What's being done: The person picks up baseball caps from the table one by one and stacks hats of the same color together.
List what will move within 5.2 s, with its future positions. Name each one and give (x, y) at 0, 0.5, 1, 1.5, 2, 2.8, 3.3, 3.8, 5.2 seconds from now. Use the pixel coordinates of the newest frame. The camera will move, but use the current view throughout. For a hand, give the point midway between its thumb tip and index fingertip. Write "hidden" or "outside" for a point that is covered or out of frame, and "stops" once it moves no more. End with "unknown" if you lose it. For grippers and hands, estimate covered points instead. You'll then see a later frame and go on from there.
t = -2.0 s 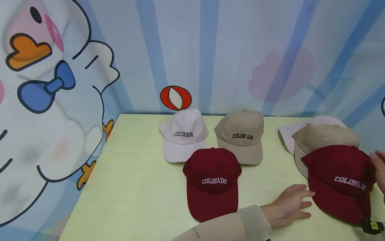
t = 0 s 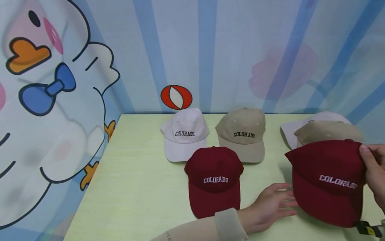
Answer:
dark red baseball cap: (329, 180) (297, 182) (274, 187) (243, 192) (225, 192) (216, 188) (215, 186) stops
left hand: (283, 184) (256, 188) (228, 184) (206, 154) (206, 158) (199, 155) (197, 153) (195, 152) (259, 159)
right hand: (347, 147) (313, 151) (289, 152) (251, 155) (232, 155) (223, 156) (222, 157) (222, 157) (267, 155)

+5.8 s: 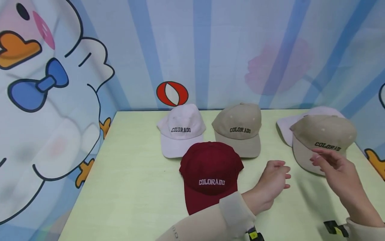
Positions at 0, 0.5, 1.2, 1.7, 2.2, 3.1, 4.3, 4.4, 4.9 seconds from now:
beige baseball cap: (323, 142) (323, 142) (321, 146) (323, 147) (323, 148) (300, 147) (264, 128) (261, 126) (253, 123)
left hand: (280, 161) (288, 162) (292, 158) (291, 157) (290, 160) (267, 160) (242, 100) (243, 99) (238, 99)
right hand: (302, 149) (341, 135) (334, 117) (335, 120) (330, 116) (303, 113) (265, 96) (263, 94) (254, 96)

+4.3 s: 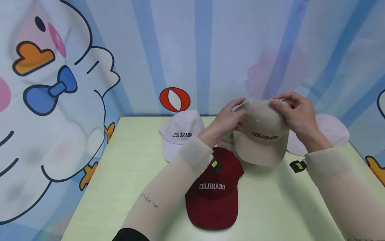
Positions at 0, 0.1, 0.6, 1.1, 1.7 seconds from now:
beige baseball cap: (262, 133) (259, 131) (252, 128) (245, 133) (241, 139)
left hand: (242, 106) (243, 105) (238, 105) (232, 110) (226, 115)
right hand: (264, 102) (262, 101) (254, 102) (247, 106) (244, 116)

